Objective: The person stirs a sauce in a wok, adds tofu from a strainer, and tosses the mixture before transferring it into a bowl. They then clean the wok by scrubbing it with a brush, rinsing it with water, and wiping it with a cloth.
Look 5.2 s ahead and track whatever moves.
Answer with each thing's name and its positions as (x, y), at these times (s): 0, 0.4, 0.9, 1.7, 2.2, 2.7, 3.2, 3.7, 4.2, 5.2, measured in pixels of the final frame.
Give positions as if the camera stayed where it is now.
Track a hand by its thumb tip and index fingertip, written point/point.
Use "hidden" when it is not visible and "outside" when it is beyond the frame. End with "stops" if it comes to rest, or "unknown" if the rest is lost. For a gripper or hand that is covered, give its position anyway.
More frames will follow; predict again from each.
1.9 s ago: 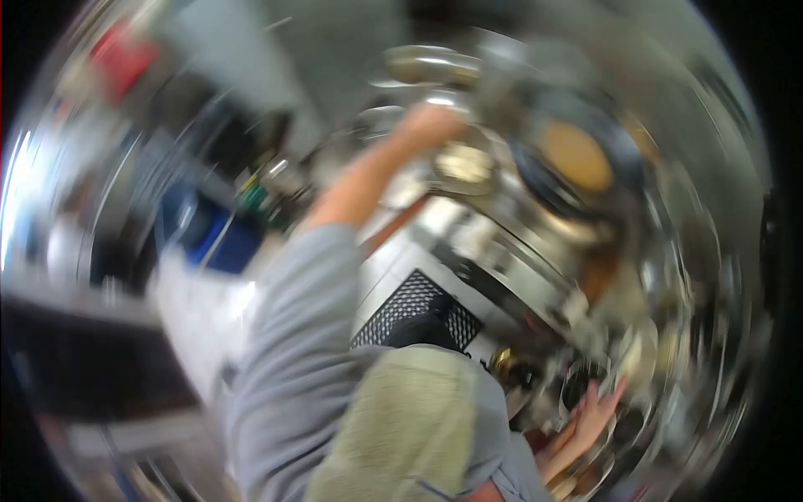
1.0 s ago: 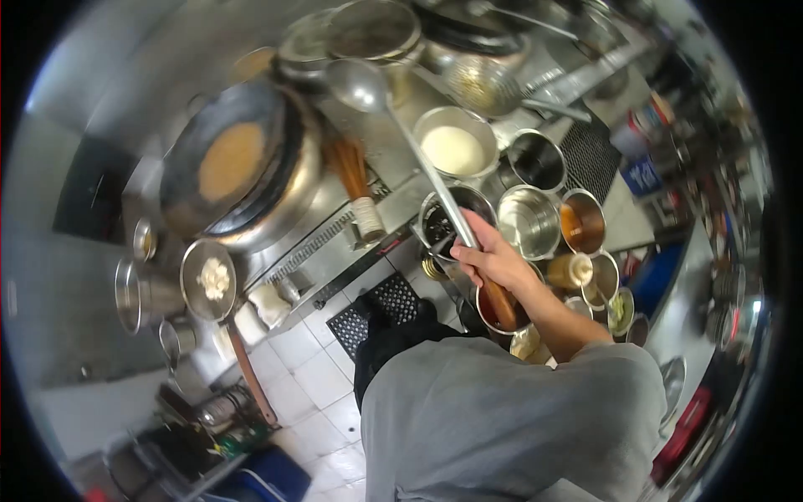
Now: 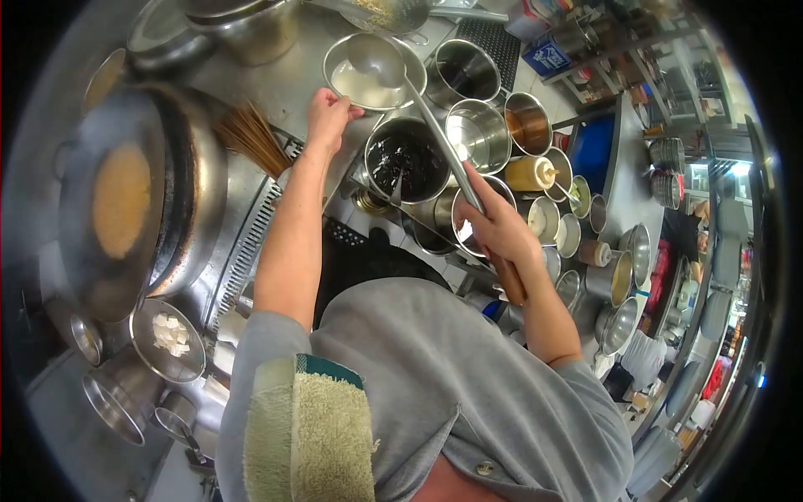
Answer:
long steel ladle with wooden handle: (439, 136) (452, 133) (469, 133) (483, 139) (291, 172) (103, 227) (126, 213) (142, 228) (125, 190) (137, 206)
left hand: (348, 96)/(343, 97) (350, 94)/(345, 94) (354, 92)/(349, 93) (354, 101)/(348, 101) (254, 306)/(249, 288) (262, 398)/(256, 389) (359, 374)/(364, 375) (308, 360)/(310, 357) (331, 364)/(332, 364) (316, 360)/(318, 358)
right hand: (463, 210)/(465, 168) (482, 204)/(476, 165) (501, 194)/(488, 156) (525, 191)/(503, 159) (434, 215)/(376, 193) (156, 260)/(137, 206) (175, 230)/(150, 196) (194, 244)/(164, 212) (157, 210)/(140, 172) (199, 223)/(161, 191)

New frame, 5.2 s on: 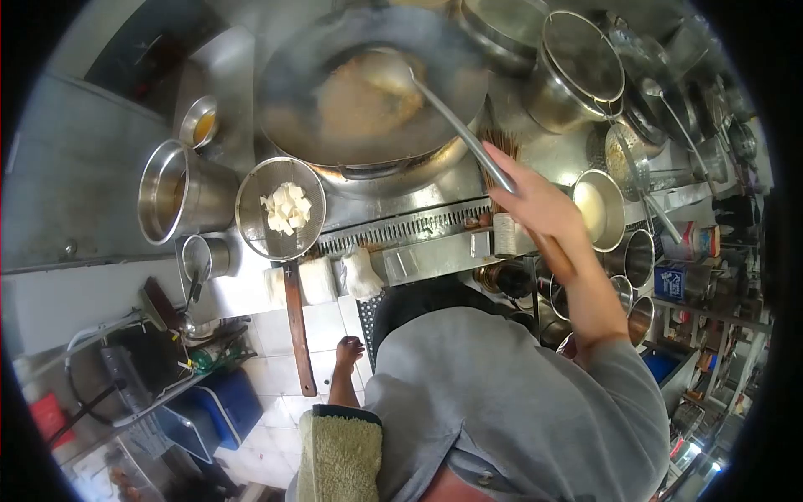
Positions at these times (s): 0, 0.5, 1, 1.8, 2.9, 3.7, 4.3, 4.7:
long steel ladle with wooden handle: (459, 128) (449, 124) (430, 149) (466, 127) (468, 101) (442, 106) (432, 166) (283, 269)
mesh strainer with wooden handle: (282, 216) (282, 216) (282, 216) (282, 216) (282, 216) (282, 216) (286, 211) (258, 228)
white tofu pieces: (286, 208) (286, 208) (286, 208) (286, 208) (286, 208) (286, 208) (291, 203) (263, 217)
crumpled white cloth: (360, 272) (360, 272) (360, 272) hidden hidden (346, 289) (359, 274) (359, 274)
left hand: (356, 342)/(358, 341) (372, 360)/(374, 358) (297, 358)/(303, 358) (407, 168)/(399, 178) (416, 170)/(405, 180) (316, 293)/(314, 283) (289, 319)/(304, 319) (292, 365)/(293, 362)
right hand: (495, 199)/(484, 145) (481, 179)/(468, 130) (460, 198)/(448, 154) (484, 186)/(481, 141) (484, 176)/(492, 126) (463, 207)/(470, 147) (461, 247)/(437, 212) (356, 338)/(332, 291)

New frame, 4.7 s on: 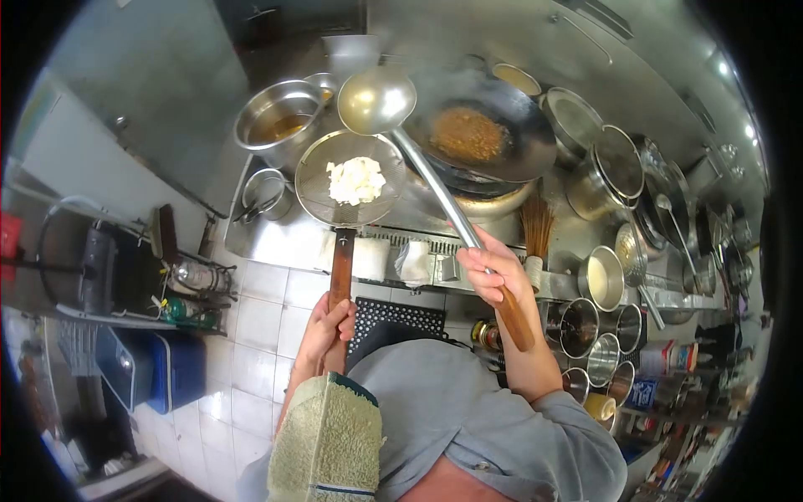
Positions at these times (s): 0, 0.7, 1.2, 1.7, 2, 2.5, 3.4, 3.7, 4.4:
long steel ladle with wooden handle: (434, 183) (423, 251) (443, 264) (529, 166) (527, 159) (525, 181) (422, 243) (428, 251) (534, 157)
mesh strainer with wooden handle: (350, 186) (354, 187) (354, 217) (357, 207) (363, 209) (367, 205) (356, 187) (349, 212) (353, 161)
white tofu pieces: (355, 181) (359, 172) (372, 192) (473, 107) (472, 128) stops
left hand: (347, 301)/(346, 301) (357, 308)/(353, 309) (348, 322)/(347, 324) (361, 314)/(361, 312) (377, 319)/(374, 313) (371, 315)/(372, 317) (352, 324)/(348, 321) (349, 320)/(345, 320) (378, 273)/(370, 267)
right hand: (474, 250)/(452, 222) (447, 310)/(442, 276) (483, 277)/(443, 280) (544, 185)/(548, 186) (529, 200)/(532, 174) (512, 251)/(532, 223) (446, 321)/(448, 278) (473, 285)/(446, 271) (540, 216)/(547, 178)

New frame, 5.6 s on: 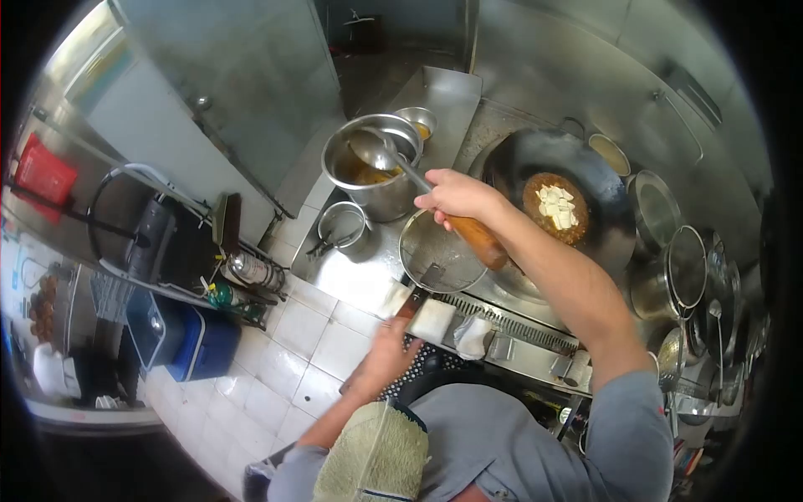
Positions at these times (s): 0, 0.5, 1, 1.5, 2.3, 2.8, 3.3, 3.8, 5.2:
long steel ladle with wooden handle: (418, 182) (465, 166) (658, 244) (686, 271) (680, 283) (653, 310) (645, 283) (656, 286) (627, 298)
large black wok: (558, 203) (558, 203) (558, 203) (558, 203) (558, 212) (554, 210) (526, 217) (560, 251) (555, 220)
white tofu pieces: (557, 207) (557, 207) (557, 207) (557, 207) (566, 207) (535, 215) (529, 240) (574, 245) (570, 219)
crumpled white cloth: (473, 338) (479, 330) (465, 313) (548, 273) (524, 291) (503, 271) (468, 273) (487, 326) (535, 306)
left hand: (420, 342)/(409, 321) (489, 341)/(475, 309) (469, 302)/(489, 290) (548, 254)/(561, 265) (533, 274)/(540, 281) (513, 258)/(515, 261) (482, 257)/(490, 262) (499, 315)/(505, 314) (544, 283)/(552, 285)
right hand: (418, 200)/(422, 196) (500, 198)/(476, 181) (661, 305)/(662, 262) (675, 308)/(686, 266) (656, 348)/(677, 294) (622, 386)/(659, 331) (631, 384)/(650, 328) (633, 389)/(656, 335) (597, 372)/(616, 345)

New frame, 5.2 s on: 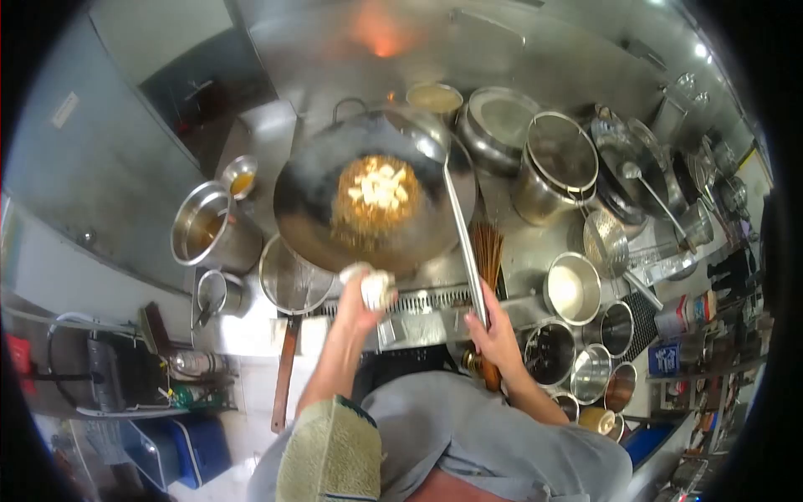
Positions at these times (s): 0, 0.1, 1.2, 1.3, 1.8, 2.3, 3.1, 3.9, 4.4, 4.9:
long steel ladle with wooden handle: (462, 228) (459, 233) (465, 237) (468, 229) (477, 226) (491, 199) (237, 217) (471, 294) (477, 273) (446, 295)
large black wok: (375, 195) (377, 197) (361, 189) (373, 185) (369, 203) (393, 189) (336, 191) (389, 189) (393, 208) (357, 202)
white tofu pieces: (380, 187) (378, 197) (353, 207) (362, 192) (372, 224) (405, 185) (364, 184) (386, 187) (383, 190) (359, 198)
crumpled white cloth: (373, 286) (370, 282) (316, 260) (337, 255) (325, 296) (388, 303) hidden (380, 259) (363, 291) (353, 271)
left hand: (365, 263)/(376, 260) (359, 265)/(370, 263) (317, 242)/(325, 243) (335, 238)/(343, 239) (320, 275)/(332, 277) (381, 282)/(394, 280) (383, 235)/(397, 230) (369, 243)/(378, 241) (363, 271)/(368, 274) (354, 255)/(365, 255)
right hand: (470, 318)/(479, 280) (468, 317)/(478, 279) (476, 338)/(488, 294) (477, 333)/(491, 290) (485, 309)/(495, 267) (498, 296)/(517, 251) (271, 247)/(246, 207) (515, 360)/(505, 308) (508, 368)/(512, 312) (456, 395)/(473, 340)

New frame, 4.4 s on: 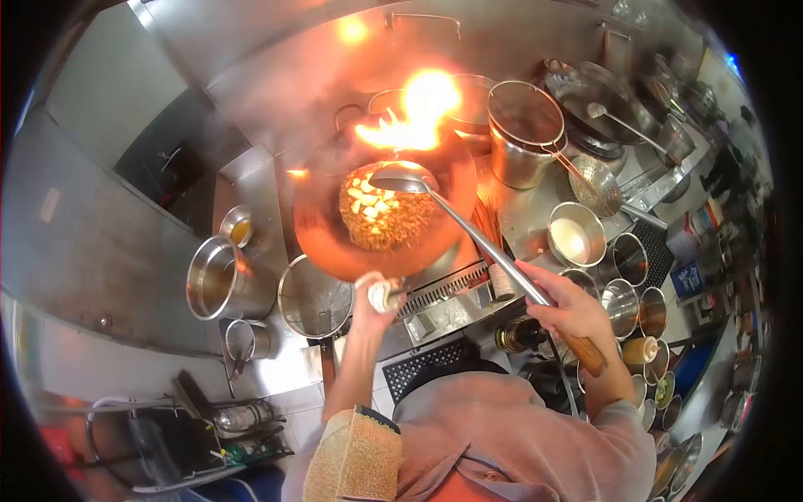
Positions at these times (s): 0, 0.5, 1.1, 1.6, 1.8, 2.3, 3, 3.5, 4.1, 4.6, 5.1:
long steel ladle with wooden handle: (477, 238) (455, 267) (442, 268) (454, 240) (475, 244) (499, 347) outside outside outside outside hidden
large black wok: (384, 201) (366, 201) (347, 200) (384, 195) (392, 194) (400, 221) (467, 449) outside outside outside outside
white tofu pieces: (371, 196) (352, 210) (338, 225) (389, 204) (400, 200) (389, 224) (452, 448) outside outside outside hidden
crumpled white cloth: (380, 294) (365, 279) (356, 267) (394, 279) (390, 279) (367, 284) (346, 467) outside outside outside outside
left hand: (375, 275)/(380, 276) (363, 264)/(372, 261) (351, 250)/(367, 251) (387, 260)/(397, 261) (381, 259)/(392, 259) (374, 269)/(388, 271) (360, 465)/(370, 464) outside outside outside outside
right hand: (533, 315)/(520, 264) (494, 355)/(493, 300) (483, 371)/(485, 311) (470, 313)/(478, 289) (494, 322)/(497, 299) (474, 407)/(490, 369) outside outside outside outside unknown

